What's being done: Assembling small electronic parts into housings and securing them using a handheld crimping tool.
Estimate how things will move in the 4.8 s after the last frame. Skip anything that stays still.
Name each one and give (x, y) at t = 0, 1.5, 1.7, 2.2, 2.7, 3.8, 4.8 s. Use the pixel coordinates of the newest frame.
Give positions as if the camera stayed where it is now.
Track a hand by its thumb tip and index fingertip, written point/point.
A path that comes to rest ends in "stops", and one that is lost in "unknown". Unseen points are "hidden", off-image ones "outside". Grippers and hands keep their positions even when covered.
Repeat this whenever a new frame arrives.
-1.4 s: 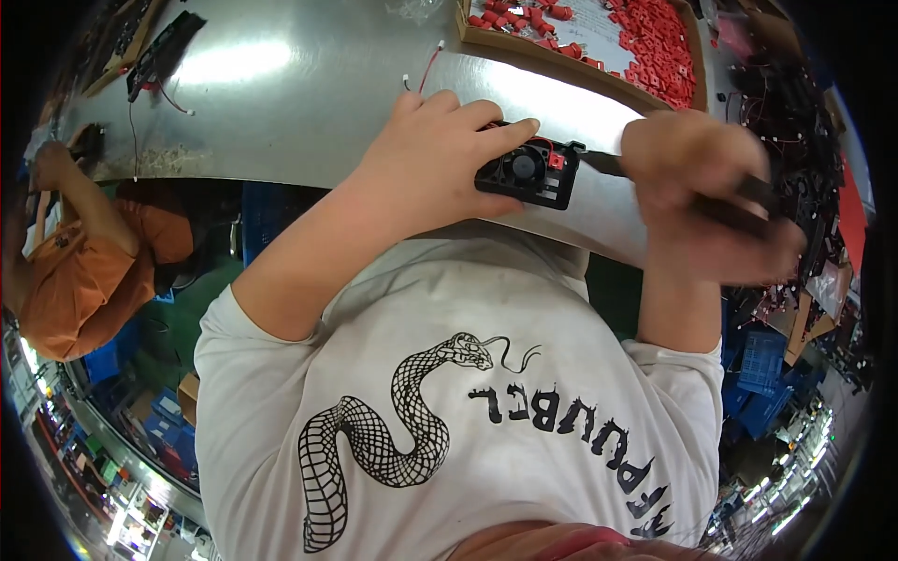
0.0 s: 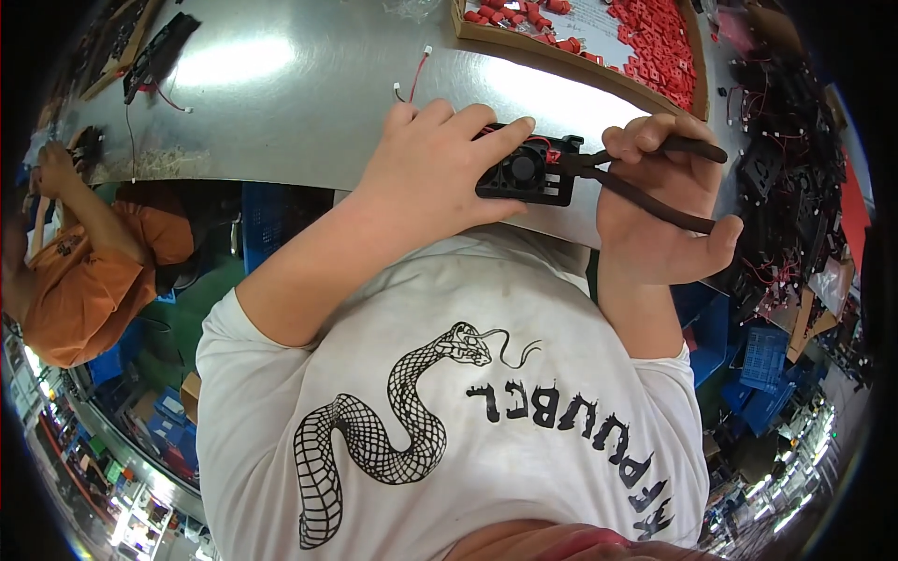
black-handled cutting pliers: (617, 171) (643, 210) (641, 202) (624, 181) (597, 226) (590, 170) (590, 163)
black fan housing with wires: (512, 165) (527, 177) (519, 179) (520, 180) (519, 177) (318, 287) hidden
left hand: (509, 203)/(526, 130) (512, 214)/(540, 142) (511, 213)/(544, 144) (509, 216)/(538, 147) (513, 218)/(537, 145) (316, 313)/(326, 257) outside
right hand: (748, 253)/(679, 119) (734, 280)/(634, 161) (746, 245)/(597, 218) (760, 234)/(670, 95) (655, 358)/(641, 227) (512, 268)/(519, 189) (547, 43)/(557, 36)

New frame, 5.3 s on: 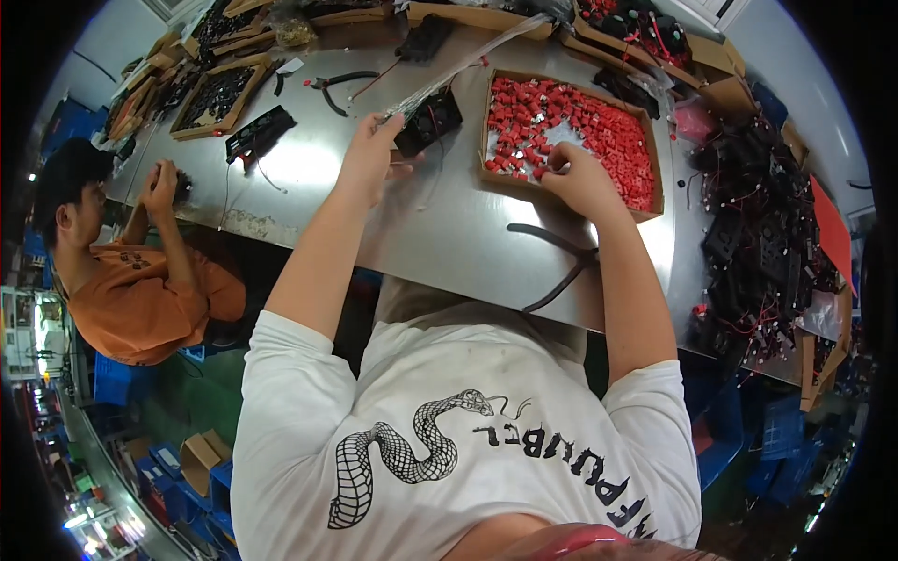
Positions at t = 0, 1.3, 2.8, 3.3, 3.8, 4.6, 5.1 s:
black fan housing with wires: (427, 121) (449, 215) (448, 214) (475, 234) (482, 257) (481, 256) (489, 264)
clear plastic strip: (456, 70) (504, 46) (561, 35) hidden hidden hidden hidden
small red connector with metal tip: hidden (550, 173) hidden (544, 221) (512, 244) (507, 247) (516, 258)
left hand: (400, 114)/(399, 118) (481, 76)/(470, 72) (450, 244)/(435, 186) (459, 266)/(459, 217) (472, 287)/(479, 225) (476, 285)/(478, 224) (482, 290)/(491, 232)
right hand: (544, 177)/(551, 165) (543, 175)/(550, 169) (536, 225)/(539, 221) (536, 231)/(542, 211) (526, 256)/(526, 240) (527, 260)/(535, 242) (524, 267)/(523, 254)

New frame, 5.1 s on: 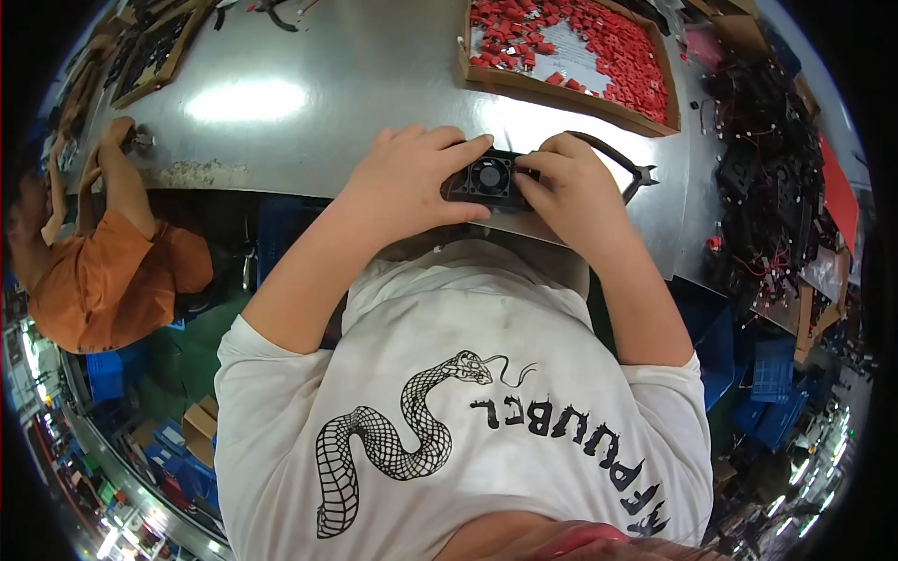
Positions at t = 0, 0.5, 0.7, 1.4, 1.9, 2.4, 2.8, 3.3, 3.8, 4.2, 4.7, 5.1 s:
black-handled cutting pliers: (627, 173) (627, 173) (627, 173) (627, 173) (627, 173) (627, 173) (613, 237) (617, 175) (605, 150) (606, 180) (616, 193) (602, 187)
black fan housing with wires: (484, 178) (496, 189) (496, 188) (501, 189) (496, 188) (496, 187) (503, 190) (515, 185) (508, 185) (514, 188) (510, 202) (521, 196)
small red connector with metal tip: (516, 171) (526, 183) (525, 183) (532, 183) hidden hidden hidden hidden hidden hidden hidden hidden
small red plastic cap: hidden hidden hidden hidden (535, 178) (534, 180) (535, 183) (547, 176) (540, 177) (544, 181) (549, 186) (553, 190)
left hand: (476, 209)/(485, 140) (485, 219)/(500, 153) (481, 216)/(497, 147) (490, 220)/(503, 151) (490, 220)/(502, 151) (490, 221)/(502, 152) (492, 222)/(506, 153) (500, 217)/(520, 152) (496, 219)/(516, 153) (501, 221)/(516, 153) (495, 221)/(526, 163) (508, 230)/(530, 167)
right hand: (527, 182)/(525, 166) (540, 191)/(544, 181) (558, 153)/(560, 147) (583, 67)/(595, 64) (539, 191)/(542, 184) (551, 213)/(554, 165) (561, 277)/(582, 214) (736, 193)/(620, 166) (698, 154)/(578, 151) (736, 245)/(648, 124) (700, 196)/(581, 202) (734, 249)/(615, 136)

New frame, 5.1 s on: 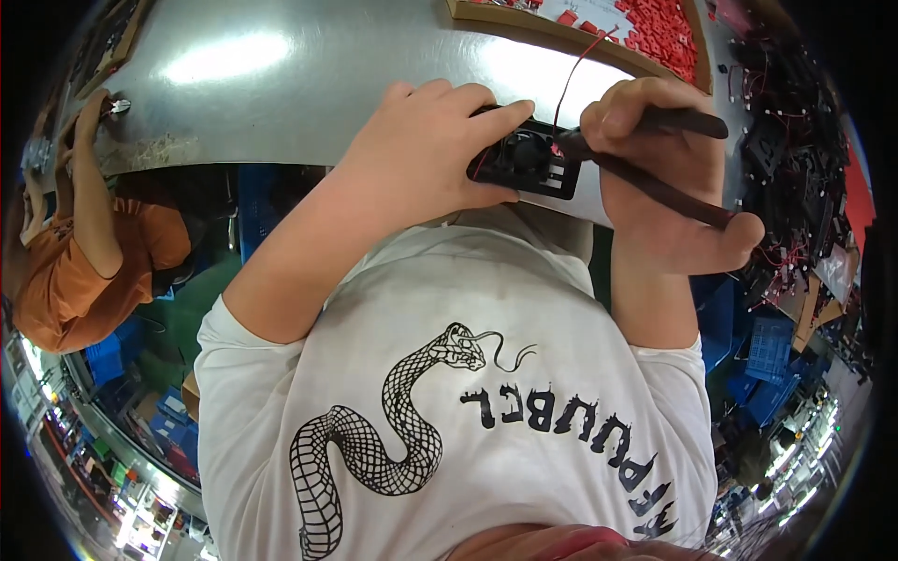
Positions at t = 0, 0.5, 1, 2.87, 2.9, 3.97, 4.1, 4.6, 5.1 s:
black-handled cutting pliers: (624, 157) (641, 187) (632, 171) (658, 190) (664, 193) (605, 138) stops
black fan housing with wires: (516, 153) (513, 156) (521, 151) (502, 155) (491, 163) hidden hidden hidden hidden
black fan housing with wires: hidden hidden hidden hidden hidden (835, 198) (753, 120) (451, 122) (453, 136)
small red plastic cap: (556, 147) (555, 150) (559, 146) (538, 145) (529, 153) hidden hidden hidden hidden
left hand: (499, 192)/(528, 119) (497, 187)/(524, 113) (501, 189)/(527, 114) (484, 196)/(511, 119) (464, 207)/(490, 128) (375, 240)/(381, 234) (497, 288)/(504, 297) (426, 168)/(427, 52) (432, 176)/(439, 77)
right hand: (776, 264)/(647, 92) (754, 262)/(605, 131) (780, 275)/(713, 112) (712, 360)/(753, 213) (672, 319)/(713, 182) (827, 196)/(840, 196) (760, 142)/(779, 143) (563, 5)/outside (625, 33)/(628, 21)

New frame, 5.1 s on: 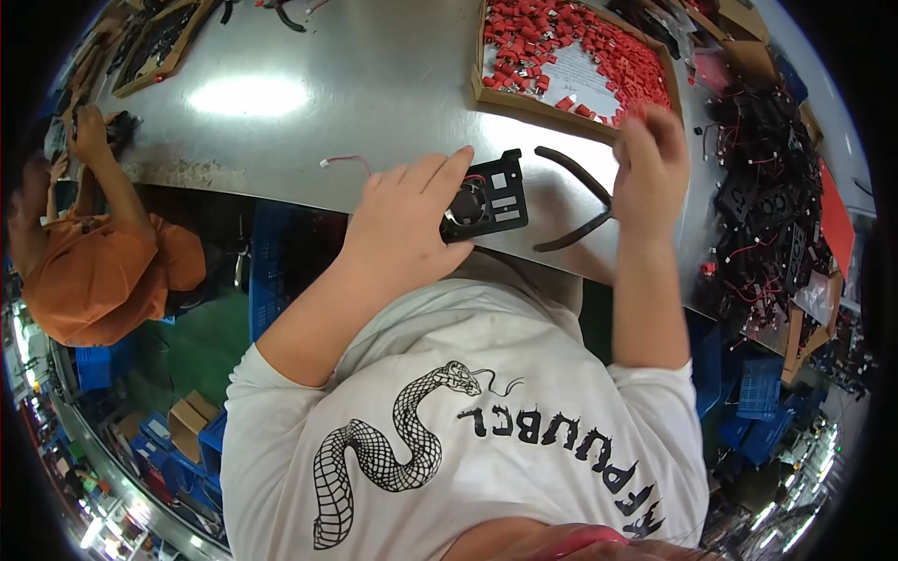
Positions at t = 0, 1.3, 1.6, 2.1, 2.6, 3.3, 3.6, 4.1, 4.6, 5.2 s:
black-handled cutting pliers: (595, 205) (595, 205) (595, 205) (595, 205) (595, 205) (595, 205) (595, 205) (595, 205) (595, 205) (656, 230)
black fan housing with wires: (474, 201) (485, 208) (494, 215) (495, 211) (497, 210) (502, 209) (504, 206) (502, 203) (497, 205) (523, 230)
small red connector with metal tip: (636, 111) (509, 198) (518, 203) (518, 199) (519, 198) (524, 196) hidden hidden hidden hidden
small red plastic cap: hidden hidden hidden hidden hidden (597, 97) (528, 192) (525, 195) (521, 194) (546, 220)
left hand: (454, 233)/(468, 151) (492, 249)/(493, 172) (497, 249)/(501, 177) (498, 250)/(499, 176) (499, 248)/(501, 173) (504, 244)/(506, 172) (505, 238)/(508, 167) (503, 235)/(506, 166) (498, 239)/(500, 169) (517, 257)/(531, 192)
right hand: (614, 115)/(618, 104) (552, 221)/(545, 195) (533, 209)/(538, 186) (612, 92)/(608, 78) (605, 91)/(606, 76) (600, 104)/(602, 90) (537, 198)/(533, 183) (534, 201)/(531, 189) (550, 258)/(557, 176) (761, 258)/(645, 225)

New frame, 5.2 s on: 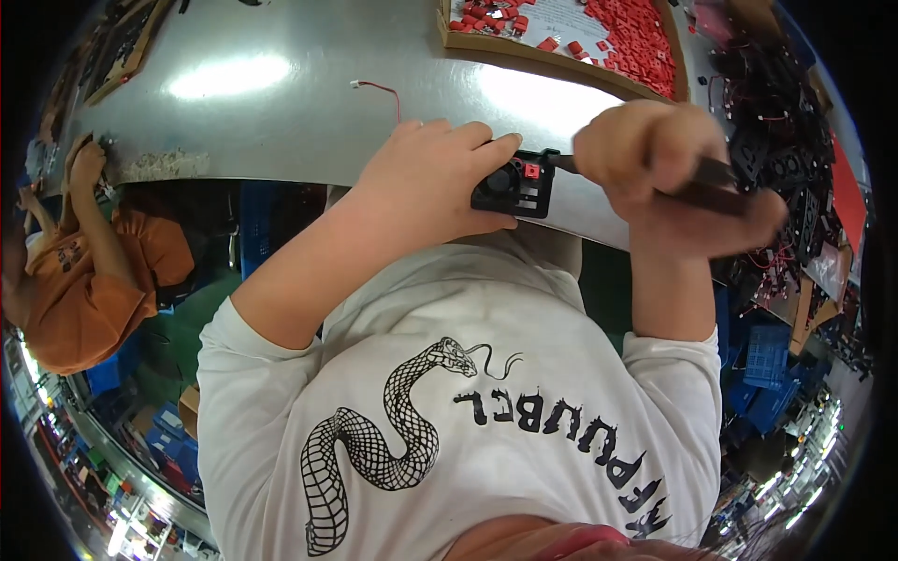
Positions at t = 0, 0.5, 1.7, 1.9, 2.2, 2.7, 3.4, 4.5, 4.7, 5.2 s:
black-handled cutting pliers: (659, 180) (663, 182) (594, 163) (598, 190) (583, 184) (588, 181) (601, 193) (595, 172) (585, 194) (603, 185)
left hand: (501, 214)/(512, 141) (497, 221)/(511, 149) (494, 226)/(515, 161) (503, 226)/(510, 151) stops
right hand: (787, 221)/(645, 172) (695, 158)/(566, 152) (721, 158)/(541, 149) (742, 280)/(596, 120) (711, 295)/(571, 121) (708, 293)/(565, 129) (735, 273)/(645, 131) (722, 241)/(647, 119) (689, 286)/(640, 166) (709, 291)/(656, 147)

